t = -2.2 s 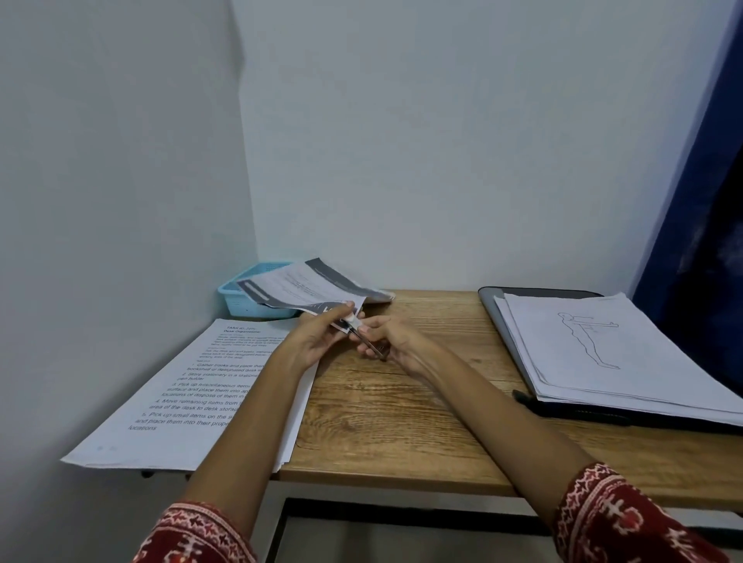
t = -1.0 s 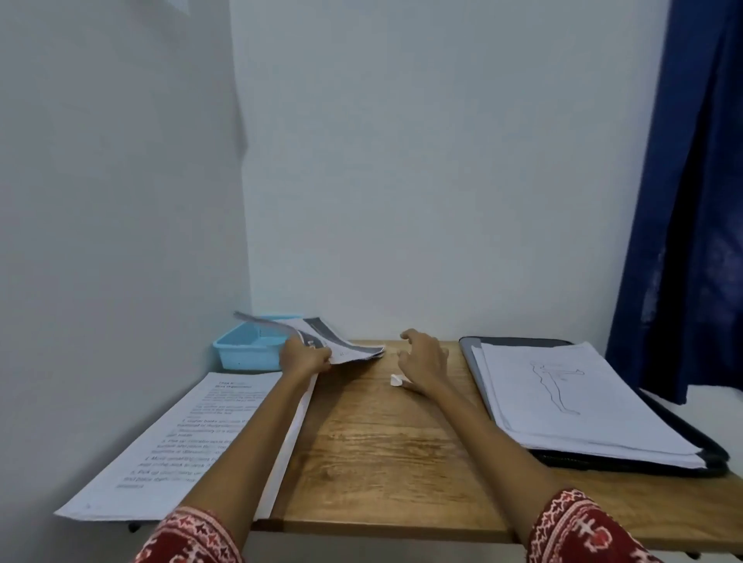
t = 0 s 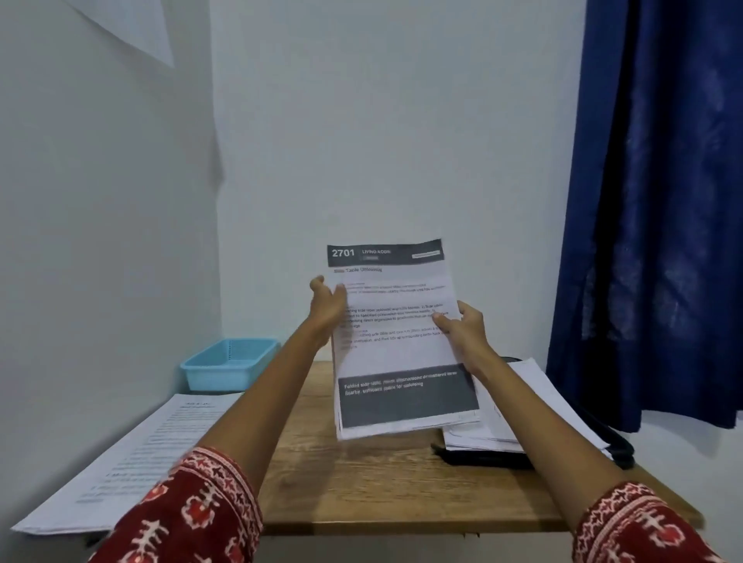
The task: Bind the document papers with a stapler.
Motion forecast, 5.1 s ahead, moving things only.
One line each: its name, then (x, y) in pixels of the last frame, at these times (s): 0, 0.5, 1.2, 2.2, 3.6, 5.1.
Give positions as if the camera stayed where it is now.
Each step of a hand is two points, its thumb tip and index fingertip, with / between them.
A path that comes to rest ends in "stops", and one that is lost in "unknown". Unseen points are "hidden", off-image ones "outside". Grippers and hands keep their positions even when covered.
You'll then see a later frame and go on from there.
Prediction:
gray-banded 2701 document: (397, 337) (482, 379) (511, 401) stops
plain white text document: (145, 453) (145, 453) (145, 453) (183, 463) (254, 329) (286, 365)
left hand: (342, 286)/(330, 279) (437, 391)/(433, 380) (334, 379)/(339, 380) (175, 417)/(158, 406) (239, 336)/(242, 341) (246, 394)/(242, 385)
right hand: (435, 315)/(436, 306) (518, 355)/(520, 344) (393, 367)/(394, 347) (260, 416)/(276, 379) (334, 356)/(337, 356) (341, 397)/(350, 382)

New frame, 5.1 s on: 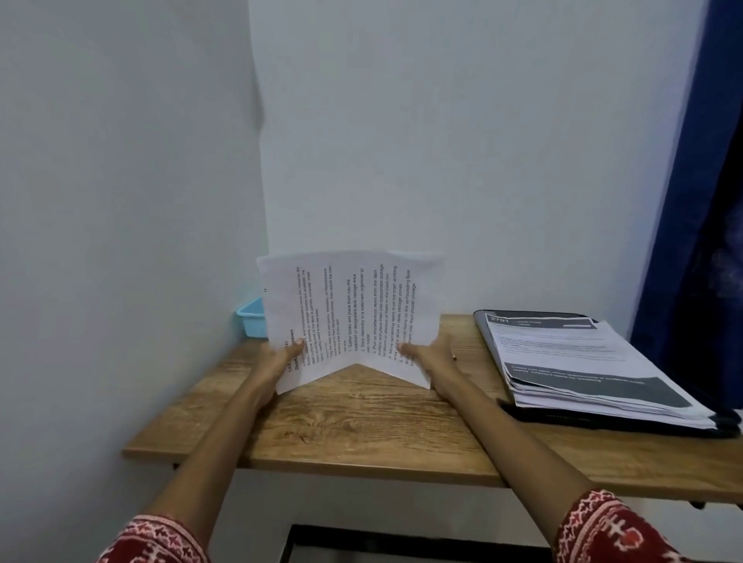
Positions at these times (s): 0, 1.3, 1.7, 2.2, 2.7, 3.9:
small white and metal stapler: (432, 349) (432, 349) (432, 349) (432, 349) (432, 349) (382, 359)
plain white text document: (353, 311) (345, 288) (344, 289) (375, 296) (365, 305) (359, 260)
left hand: (302, 341)/(297, 332) (314, 300)/(309, 292) (317, 334)/(315, 325) (326, 337)/(324, 340) (348, 352)/(346, 348) (334, 326)/(324, 333)
right hand: (397, 347)/(404, 333) (374, 306)/(377, 296) (371, 332)/(373, 321) (381, 336)/(384, 325) (396, 312)/(395, 328) (367, 348)/(364, 351)

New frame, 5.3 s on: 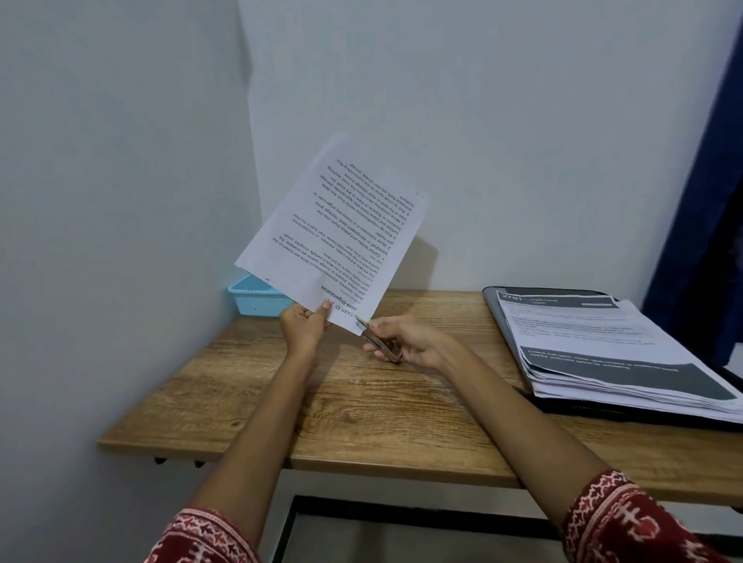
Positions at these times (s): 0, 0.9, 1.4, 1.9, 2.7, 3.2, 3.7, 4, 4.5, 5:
small white and metal stapler: (380, 342) (384, 341) (389, 339) (437, 337) (437, 337) (437, 337) (407, 315) (377, 297) (380, 304) (380, 304)
gray-banded 2701 document: (590, 339) (590, 339) (590, 339) (590, 339) (590, 339) (590, 339) (590, 339) (590, 339) (590, 339) (572, 353)
plain white text document: (339, 232) (330, 298) (340, 305) (359, 302) (368, 204) (345, 388) (322, 392) (395, 331) stops
paper stack with line drawing: (627, 398) (627, 398) (627, 398) (627, 398) (627, 398) (627, 398) (627, 398) (627, 398) (627, 398) (576, 505)
left hand: (326, 305)/(320, 310) (368, 320)/(365, 320) (345, 315)/(351, 314) (340, 290)/(331, 290) (363, 109)/(360, 103) (275, 351)/(278, 353) (267, 355)/(263, 345) (281, 349)/(269, 349) (335, 335)/(324, 327) (518, 308)/(506, 335)
right hand: (369, 330)/(362, 330) (373, 326)/(366, 323) (378, 334)/(375, 333) (417, 302)/(418, 299) (396, 180)/(398, 176) (391, 292)/(395, 297) (403, 308)/(414, 302) (383, 294)/(384, 289) (488, 284)/(484, 284) (601, 317)/(639, 322)

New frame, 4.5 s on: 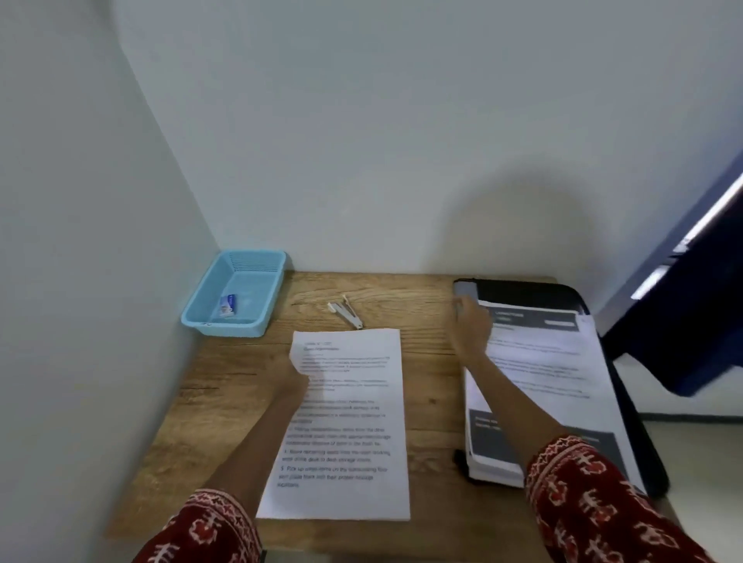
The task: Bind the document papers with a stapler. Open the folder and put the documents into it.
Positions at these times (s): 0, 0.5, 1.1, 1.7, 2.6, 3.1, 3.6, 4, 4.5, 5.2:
gray-banded 2701 document: (541, 381) (525, 389) (379, 416) (302, 441) (285, 395) stops
paper stack with line drawing: (546, 464) (530, 441) (385, 472) (308, 494) hidden hidden hidden hidden hidden hidden
black zip folder with gray spine: (551, 371) (551, 371) (551, 371) (551, 371) (543, 385) (487, 410) (484, 393) (489, 386) stops
left hand: (303, 373)/(292, 357) (482, 358)/(469, 367) (329, 399)/(321, 400) (260, 412)/(246, 398) (445, 345)/(432, 333) (485, 341)/(456, 305) (517, 330)/(503, 293) (543, 343)/(529, 297) (539, 348)/(528, 298) (539, 351)/(533, 301)
right hand: (459, 311)/(456, 303) (562, 355)/(597, 358) (409, 371)/(428, 366) (361, 384)/(362, 381) (533, 343)/(569, 329) (547, 355)/(577, 344) (546, 299)/(542, 299) (568, 296)/(563, 295) (571, 302)/(567, 297) (578, 311)/(575, 305)

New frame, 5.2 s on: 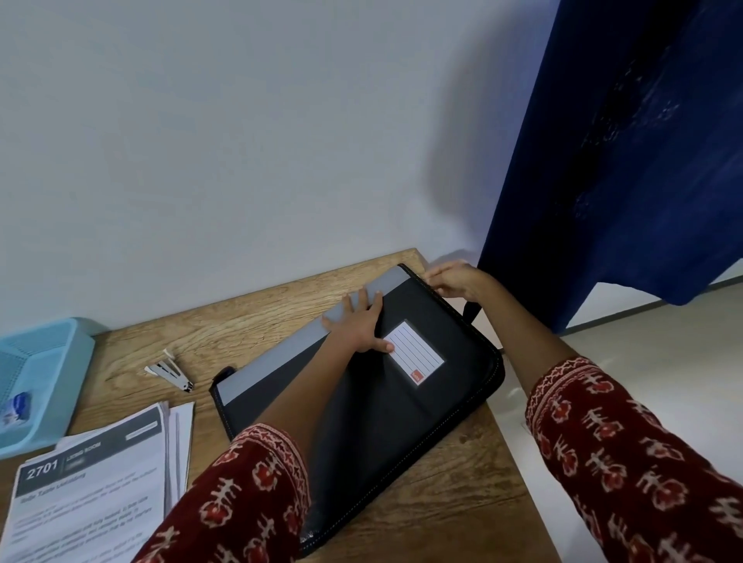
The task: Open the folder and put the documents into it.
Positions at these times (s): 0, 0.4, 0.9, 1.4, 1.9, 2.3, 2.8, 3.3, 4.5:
black zip folder with gray spine: (358, 395) (359, 393) (359, 393) (353, 392) (348, 406) (336, 415) (327, 419) (327, 416) (325, 483)
left hand: (391, 349)/(379, 290) (390, 350)/(379, 290) (391, 349)/(377, 292) (391, 345)/(372, 294) (369, 444)/(358, 356) (370, 443)/(351, 358) (268, 474)/(292, 377) (286, 493)/(298, 384) (303, 537)/(303, 448)
right hand: (430, 284)/(424, 279) (428, 280)/(416, 272) (443, 294)/(439, 293) (504, 364)/(509, 360) (512, 372)/(516, 369) (466, 425)/(477, 437) (473, 420)/(477, 410) (444, 440)/(439, 433) outside

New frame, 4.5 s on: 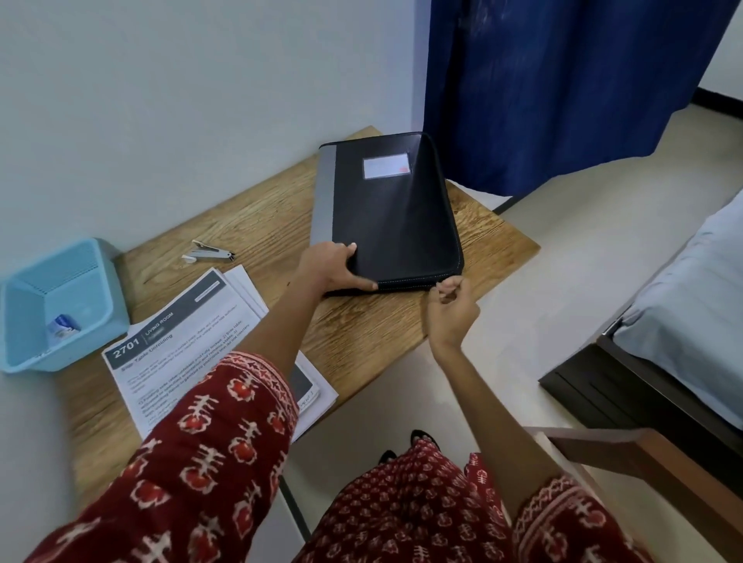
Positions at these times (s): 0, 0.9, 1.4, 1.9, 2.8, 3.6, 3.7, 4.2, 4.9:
black zip folder with gray spine: (387, 212) (388, 216) (389, 219) (391, 219) (393, 220) (393, 199) (390, 193) (309, 206) (325, 213)
left hand: (377, 279)/(350, 244) (332, 276)/(322, 249) (339, 277)/(327, 251) (341, 277)/(327, 249) (361, 291)/(330, 283) (356, 281)/(331, 290) (346, 279)/(326, 287) (230, 265)/(225, 263) (211, 245)/(197, 227)
right hand: (437, 290)/(442, 286) (350, 305)/(350, 302) (348, 311)/(349, 306) (356, 303)/(368, 285) (345, 312)/(356, 297) (344, 298)/(374, 278) (339, 298)/(367, 275) (346, 252)/(360, 237) (341, 242)/(365, 237)

